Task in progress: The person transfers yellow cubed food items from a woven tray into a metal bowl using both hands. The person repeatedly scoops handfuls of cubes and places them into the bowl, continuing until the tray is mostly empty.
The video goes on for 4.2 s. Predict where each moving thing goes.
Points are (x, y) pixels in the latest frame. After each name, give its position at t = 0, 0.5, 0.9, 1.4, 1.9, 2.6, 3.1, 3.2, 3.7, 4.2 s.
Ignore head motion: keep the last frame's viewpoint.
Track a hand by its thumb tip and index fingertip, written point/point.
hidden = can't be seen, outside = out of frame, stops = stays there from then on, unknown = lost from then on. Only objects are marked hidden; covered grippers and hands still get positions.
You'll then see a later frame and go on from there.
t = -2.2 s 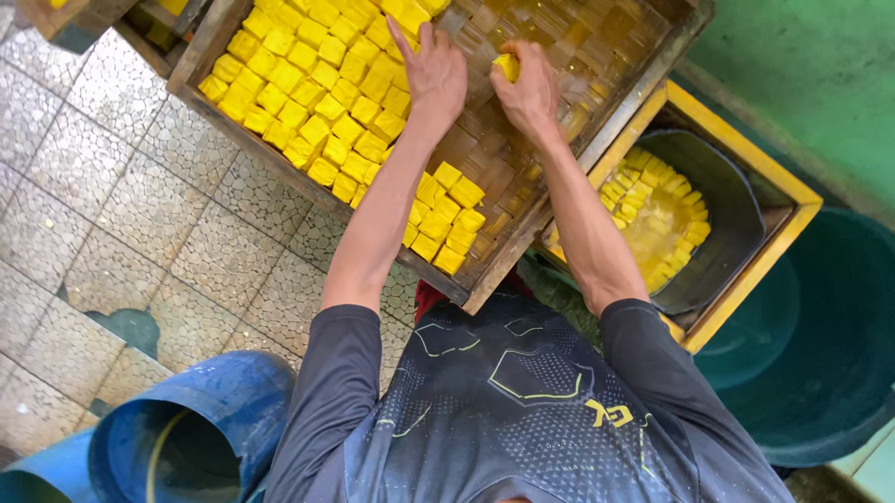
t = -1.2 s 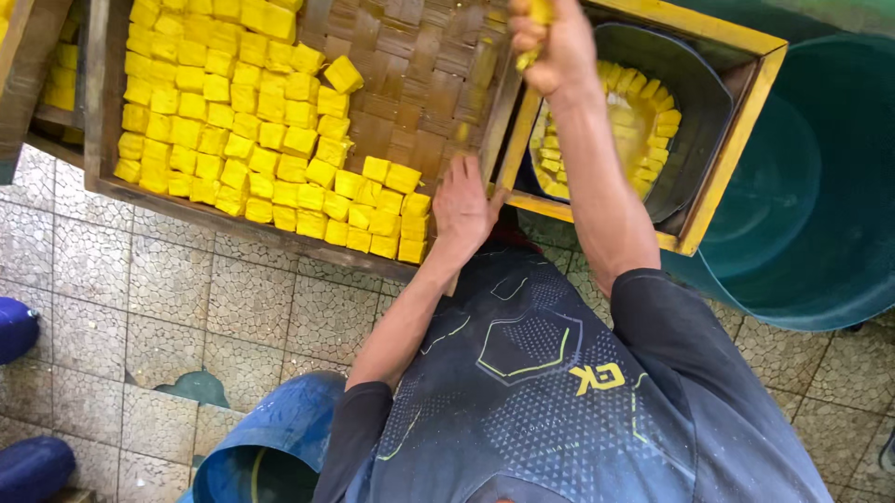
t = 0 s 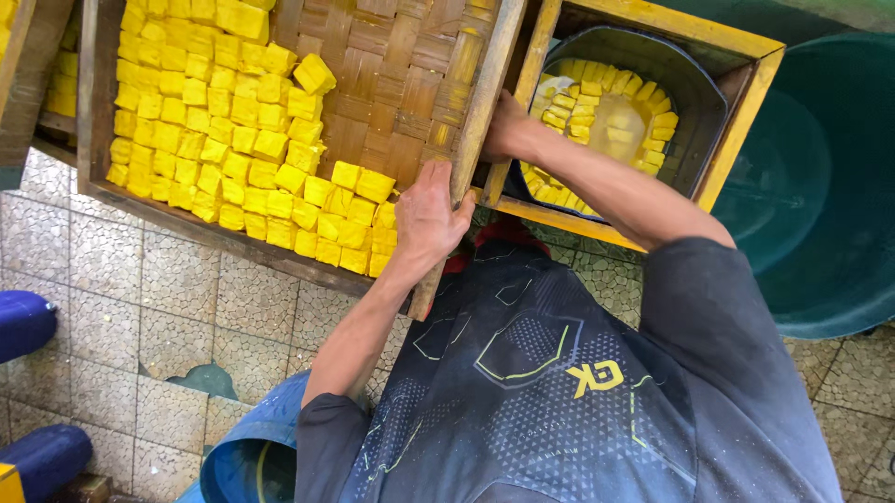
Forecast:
handful of yellow tofu cubes: hidden hidden hidden hidden (283, 240) (277, 249) (268, 253) (270, 251) (428, 154) hidden
left hand: (470, 196)/(450, 173) (456, 198)/(438, 182) (348, 221)/(345, 214) (318, 215)/(317, 209) (260, 242)/(266, 221) (251, 254)/(263, 229) (228, 272)/(249, 234) (230, 269)/(253, 224) (388, 147)/(415, 113) (393, 194)/(386, 172)
right hand: (482, 139)/(480, 123) (404, 79)/(409, 54) (329, 113)/(330, 95) (330, 153)/(322, 122) (342, 164)/(338, 149) (321, 169)/(318, 144) (316, 227)/(307, 186) (302, 235)/(291, 193) (429, 157)/(446, 95) (560, 172)/(585, 117)

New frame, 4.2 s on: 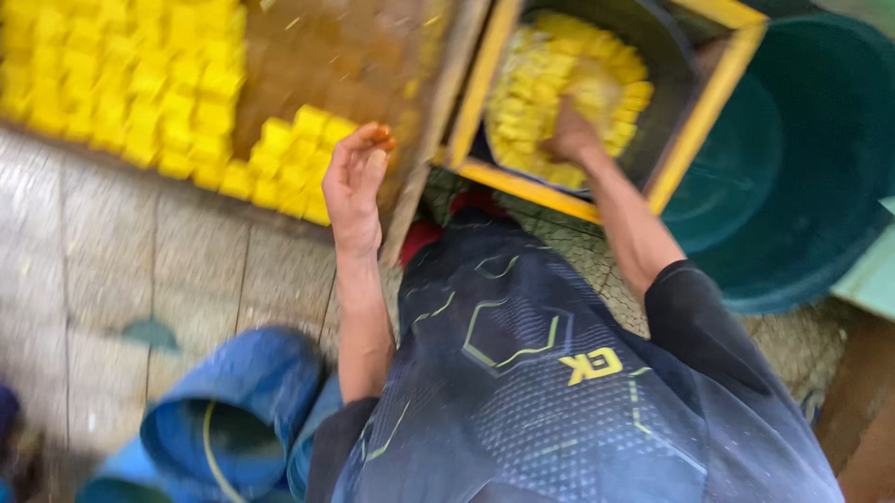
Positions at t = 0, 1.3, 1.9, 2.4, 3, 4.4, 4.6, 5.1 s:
handful of yellow tofu cubes: hidden (353, 136) (585, 68) hidden hidden hidden hidden hidden
handful of yellow tofu cubes: hidden hidden hidden hidden outside (266, 103) (263, 106) (254, 95)
left hand: (381, 152)/(374, 128) (315, 114)/(349, 84) (411, 145)/(414, 124) (303, 141)/(309, 125) (274, 154)/(281, 144) (227, 98)/(246, 77) (222, 98)/(244, 73) (188, 96)/(223, 63)
right hand: (545, 148)/(574, 94) (358, 171)/(369, 99) (581, 85)/(595, 51) outside outside outside outside (293, 82)/(252, 43)

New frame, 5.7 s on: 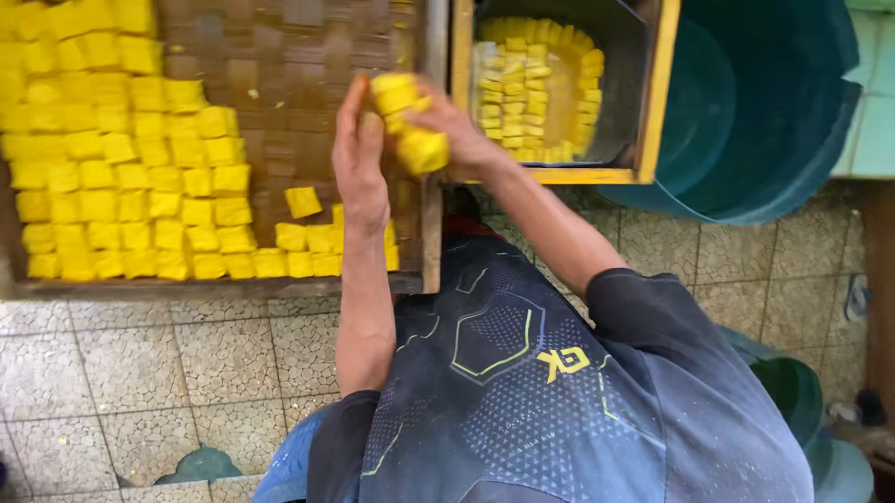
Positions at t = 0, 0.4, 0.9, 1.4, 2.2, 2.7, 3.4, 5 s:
handful of yellow tofu cubes: hidden hidden hidden (298, 213) (266, 199) (568, 74) hidden hidden
left hand: (370, 121)/(360, 86) (364, 144)/(360, 124) (305, 205)/(284, 187) (299, 212)/(277, 200) (215, 198)/(235, 159) (409, 164)/(408, 139) (323, 226)/(306, 211) (281, 241)/(267, 237)
right hand: (406, 108)/(395, 81) (553, 143)/(563, 89) (377, 71)/(372, 55) (216, 99)/(215, 69) (283, 224)/(260, 157) (555, 99)/(570, 52) (389, 31)/(393, 16) (514, 36)/outside

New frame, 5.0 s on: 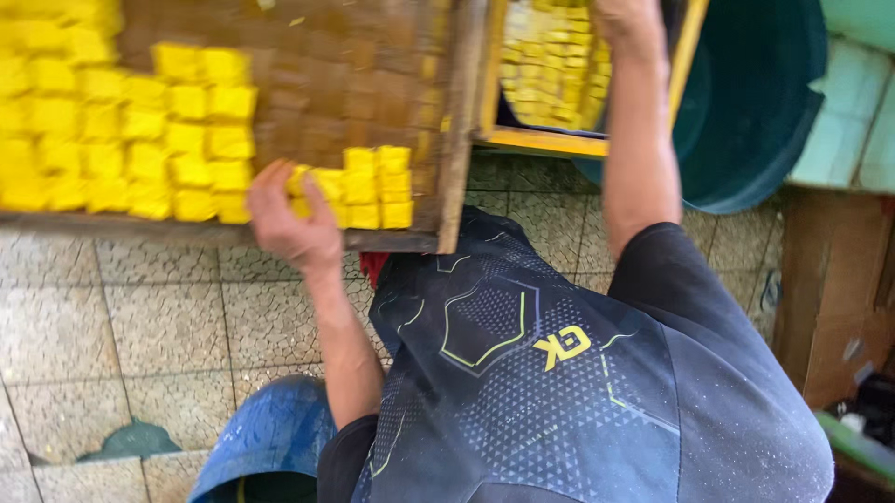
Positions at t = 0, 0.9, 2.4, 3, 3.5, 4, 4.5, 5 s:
handful of yellow tofu cubes: hidden hidden outside (204, 96) (212, 110) (190, 90) (387, 86) hidden
left hand: (306, 174)/(290, 167) (316, 184)/(298, 179) (200, 160)/(190, 152) (155, 77)/(177, 65) (170, 97)/(192, 77) (116, 105)/(153, 65) (342, 69)/(378, 33) (419, 112)/(426, 91)
right hand: (574, 7)/outside (601, 56)/(623, 38) outside outside outside (204, 34)/outside (370, 106)/(393, 37) (525, 111)/(530, 63)

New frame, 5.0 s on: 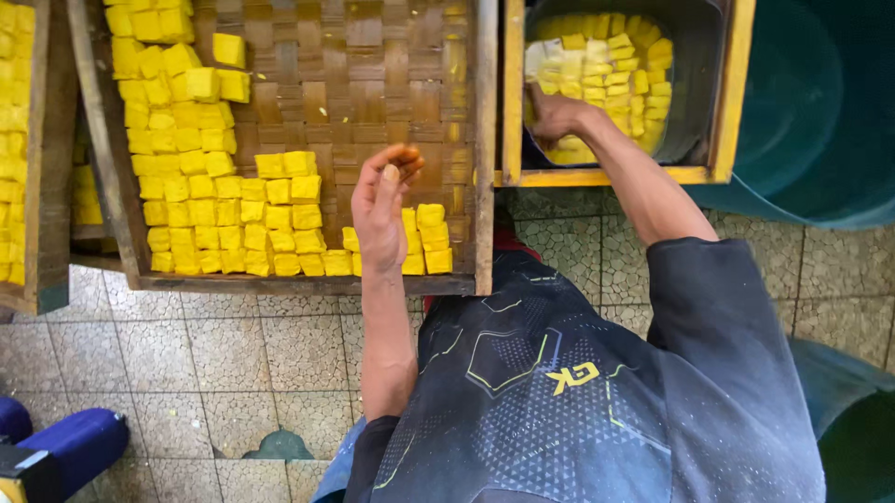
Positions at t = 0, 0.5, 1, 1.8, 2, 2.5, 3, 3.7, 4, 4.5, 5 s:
handful of yellow tofu cubes: hidden hidden (218, 154) (191, 183) (185, 191) (210, 182) (531, 88) (560, 40) hidden hidden hidden
left hand: (394, 168)/(400, 148) (256, 175)/(243, 141) (219, 155)/(203, 140) (156, 183)/(164, 159) (144, 191)/(154, 165) (159, 199)/(191, 153) (428, 140)/(434, 111) (423, 202)/(420, 182) (420, 191)/(421, 174) (404, 205)/(402, 187) (301, 239)/(302, 222)
right hand: (538, 131)/(535, 83) (341, 70)/(343, 54) (195, 58)/(187, 35) (184, 61)/(181, 41) (193, 89)/(194, 65) (226, 221)/(196, 180) (541, 94)/(562, 69) (555, 39)/(577, 27) (569, 59)/(562, 74) (585, 10)/(587, 7) (304, 147)/(299, 127)

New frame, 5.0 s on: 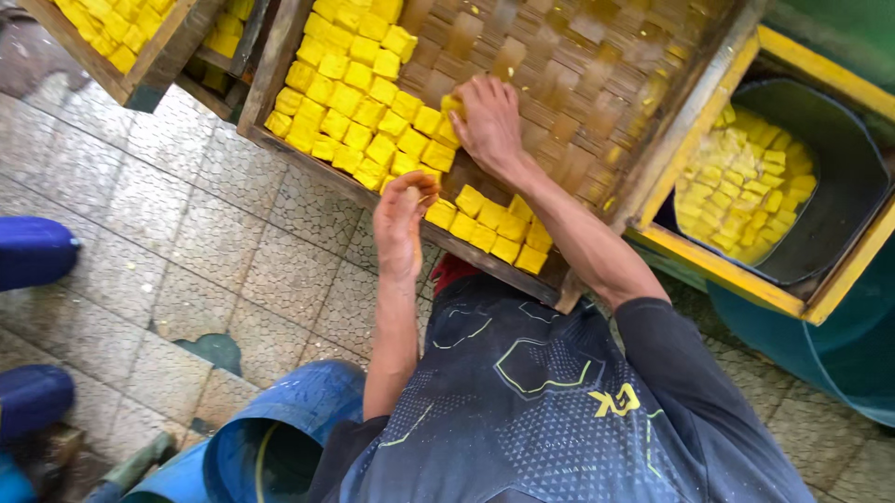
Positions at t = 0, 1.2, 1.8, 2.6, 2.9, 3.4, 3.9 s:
handful of yellow tofu cubes: (452, 108) (330, 152) (314, 145) (432, 135) (429, 143) (422, 151) (379, 138)
yellow tofu cube: hidden hidden hidden (603, 163) (744, 179) hidden hidden
left hand: (412, 191)/(418, 176) (305, 142)/(334, 125) (278, 138)/(299, 113) (403, 107)/(428, 94) (409, 128)/(433, 118) (403, 136)/(422, 124) (355, 122)/(373, 111)
right hand: (452, 108)/(458, 88) (365, 47)/(372, 25) (384, 105)/(385, 60) (609, 162)/(610, 138) (745, 176)/(744, 162) (618, 193)/(633, 201) (521, 14)/outside

